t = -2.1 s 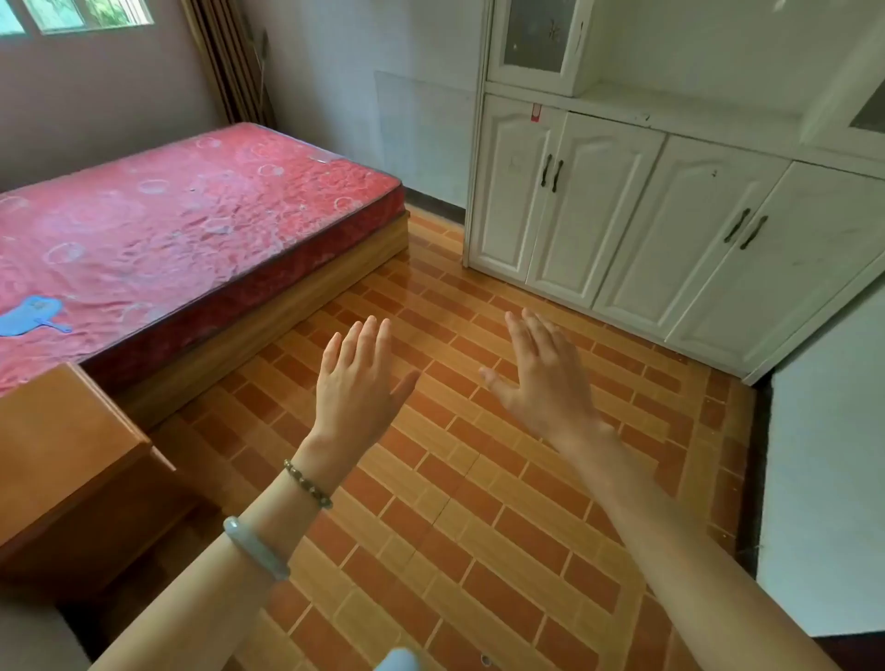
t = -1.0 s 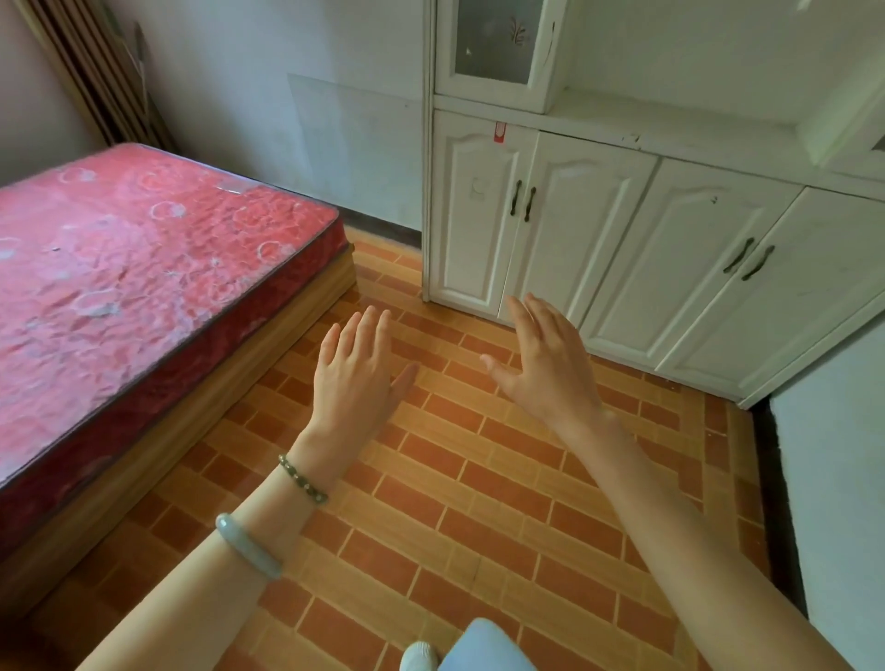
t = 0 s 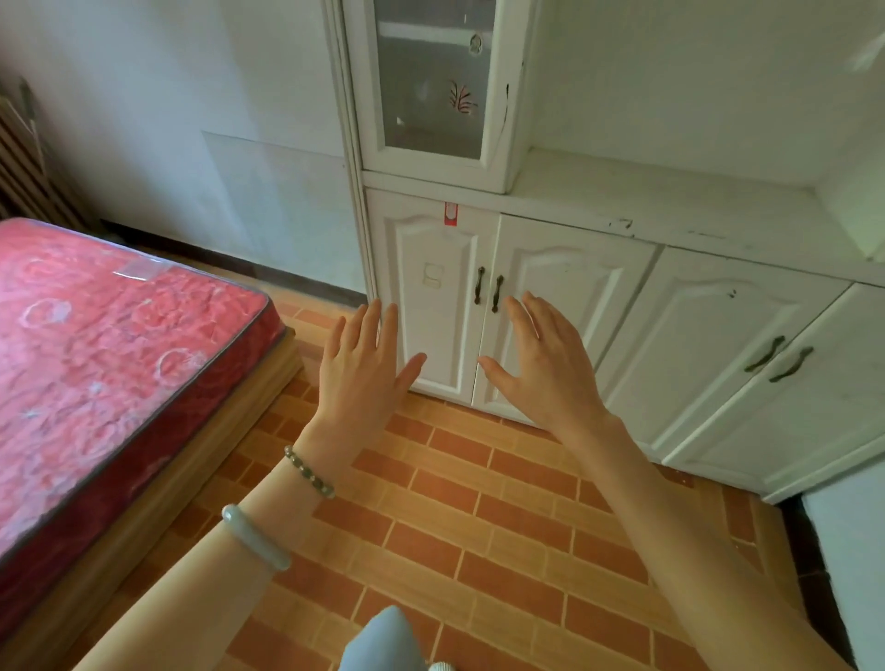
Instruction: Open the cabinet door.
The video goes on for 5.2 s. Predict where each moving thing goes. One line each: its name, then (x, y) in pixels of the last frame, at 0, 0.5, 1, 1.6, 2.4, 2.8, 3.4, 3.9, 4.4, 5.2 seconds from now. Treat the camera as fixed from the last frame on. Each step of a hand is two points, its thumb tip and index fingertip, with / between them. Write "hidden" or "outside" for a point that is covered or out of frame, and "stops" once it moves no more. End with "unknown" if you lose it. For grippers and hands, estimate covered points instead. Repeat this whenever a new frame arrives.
white glass-paned cabinet door with stickers: (436, 76) (436, 76) (436, 76) (436, 76) (436, 76) (436, 76) outside outside outside outside
left hand: (423, 351)/(385, 312) (427, 235)/(404, 206) (434, 155)/(418, 134) (466, 114)/(451, 97) outside outside outside outside outside outside
right hand: (482, 355)/(511, 294) (465, 242)/(492, 201) (460, 166)/(487, 132) (489, 132)/(517, 98) outside outside outside outside outside outside

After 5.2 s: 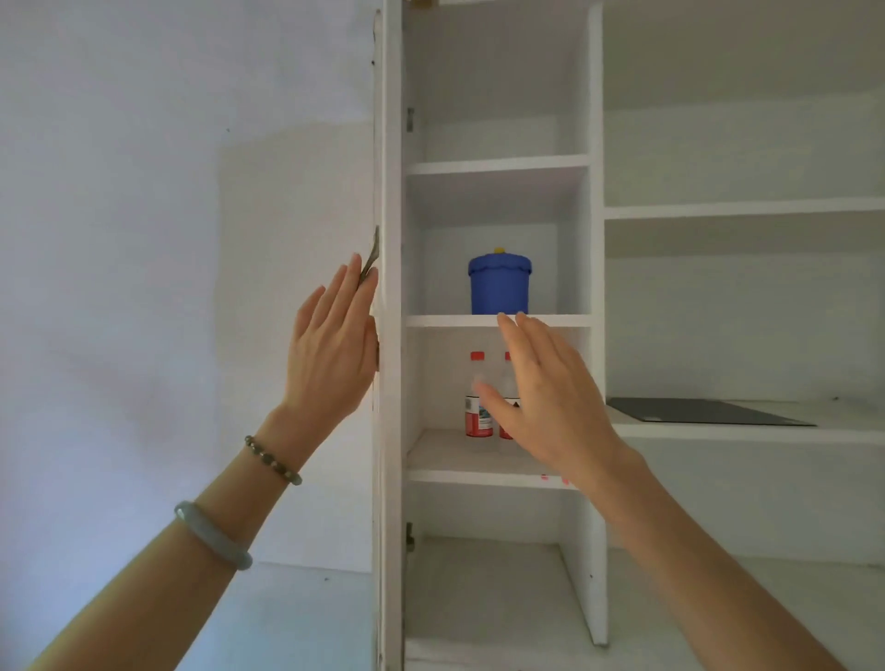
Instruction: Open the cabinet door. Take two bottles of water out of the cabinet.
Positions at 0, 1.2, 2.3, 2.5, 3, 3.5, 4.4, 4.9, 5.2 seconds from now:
white glass-paned cabinet door with stickers: (389, 304) (376, 418) stops
red-capped water bottle with blue picture label: (477, 404) (477, 404) (477, 404) (477, 404) (480, 401) (481, 401) (519, 442) (543, 494) (521, 558)
red-capped water bottle with green mountain label: (509, 404) (509, 404) (509, 404) (509, 404) (513, 398) (518, 398) (592, 441) (638, 491) (648, 561)
left hand: (361, 314)/(369, 271) (453, 380)/(427, 325) (491, 409)/(464, 384) (490, 404)/(464, 387) (495, 409)/(470, 399) (498, 409)/(472, 398) (541, 454)/(506, 439) (571, 514)/(523, 483) (560, 583)/(495, 548)
right hand: (480, 382)/(505, 319) (456, 396)/(480, 337) (514, 415)/(527, 387) (504, 411)/(526, 388) (496, 415)/(519, 399) (501, 416)/(522, 398) (559, 466)/(580, 438) (590, 522)/(615, 480) (594, 603)/(617, 543)

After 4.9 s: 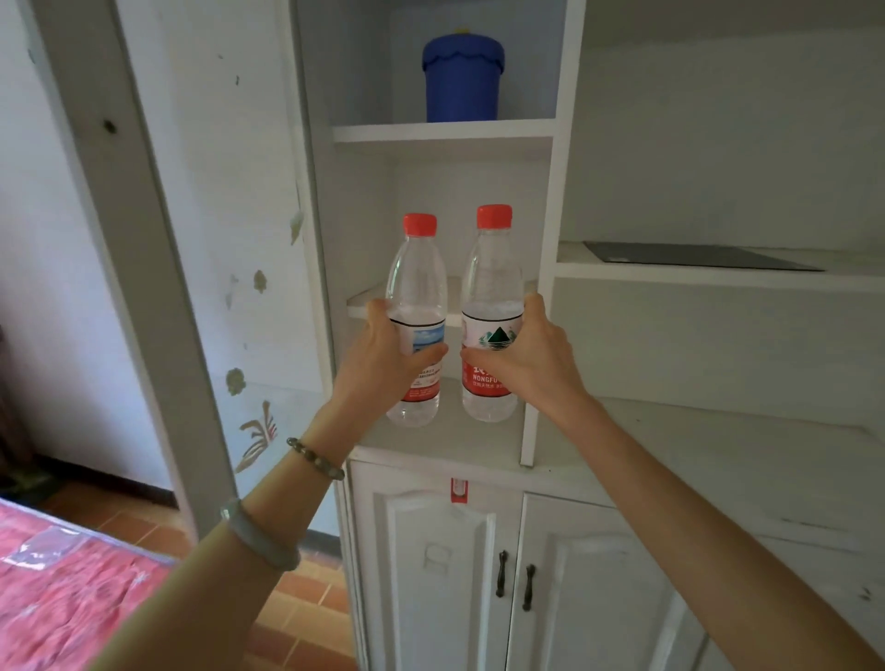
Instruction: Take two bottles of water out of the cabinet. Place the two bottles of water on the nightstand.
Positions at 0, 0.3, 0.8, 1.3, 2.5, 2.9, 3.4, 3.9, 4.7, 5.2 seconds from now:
red-capped water bottle with blue picture label: (416, 322) (353, 371) (12, 476) hidden hidden hidden hidden hidden hidden hidden
red-capped water bottle with green mountain label: (492, 317) (450, 372) (196, 438) outside hidden hidden hidden hidden hidden hidden
left hand: (443, 343)/(399, 311) (382, 401)/(324, 366) (52, 525)/outside unknown
right hand: (459, 351)/(505, 312) (412, 422)/(464, 371) (113, 545)/(207, 425) unknown

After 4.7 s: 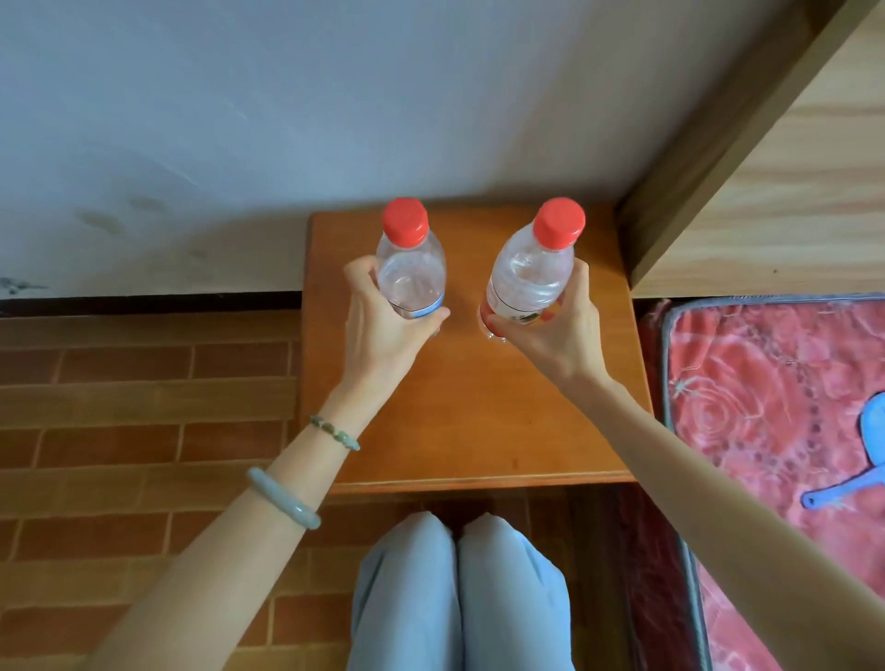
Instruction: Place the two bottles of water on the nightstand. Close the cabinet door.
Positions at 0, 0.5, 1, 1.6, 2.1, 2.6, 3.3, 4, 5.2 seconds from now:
red-capped water bottle with blue picture label: (411, 270) (414, 288) (419, 308) (419, 308) (419, 308) hidden hidden hidden hidden
red-capped water bottle with green mountain label: (528, 277) (523, 289) (507, 311) (507, 311) (507, 311) hidden hidden hidden hidden
left hand: (448, 314)/(387, 266) (451, 325)/(391, 276) (436, 324)/(361, 253) unknown
right hand: (490, 321)/(542, 258) (486, 326)/(535, 265) (490, 328)/(554, 236) unknown

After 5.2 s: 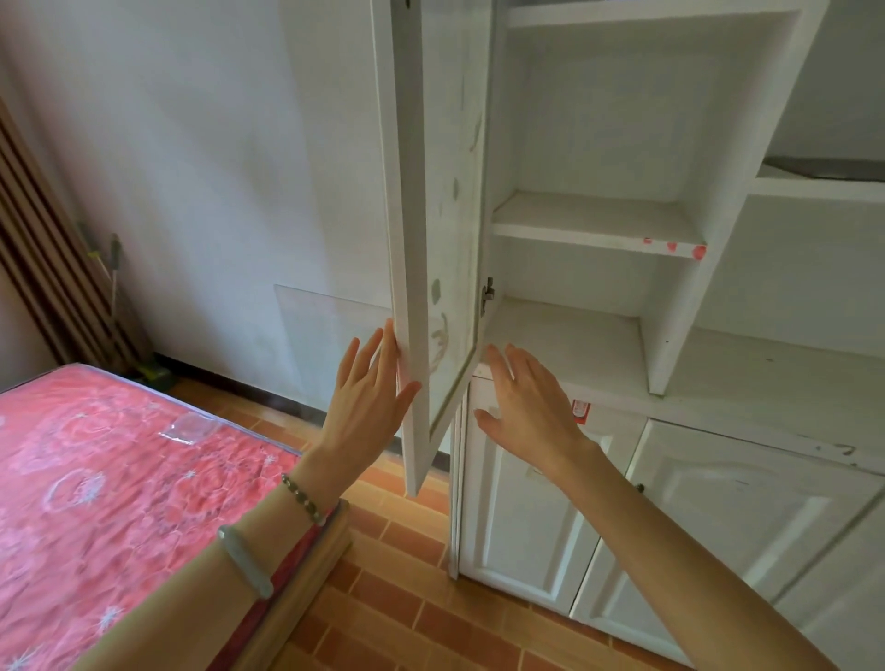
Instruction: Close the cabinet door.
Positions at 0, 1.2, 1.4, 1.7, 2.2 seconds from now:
white glass-paned cabinet door with stickers: (442, 208) (657, 177) (663, 176) (659, 175) (651, 173)
left hand: (421, 379)/(390, 325) (673, 376)/(656, 314) (688, 359)/(680, 297) (694, 341)/(688, 287) (697, 320)/(688, 274)
right hand: (474, 407)/(490, 341) (728, 406)/(762, 343) (740, 395)/(772, 340) (734, 374)/(765, 325) (710, 341)/(740, 297)

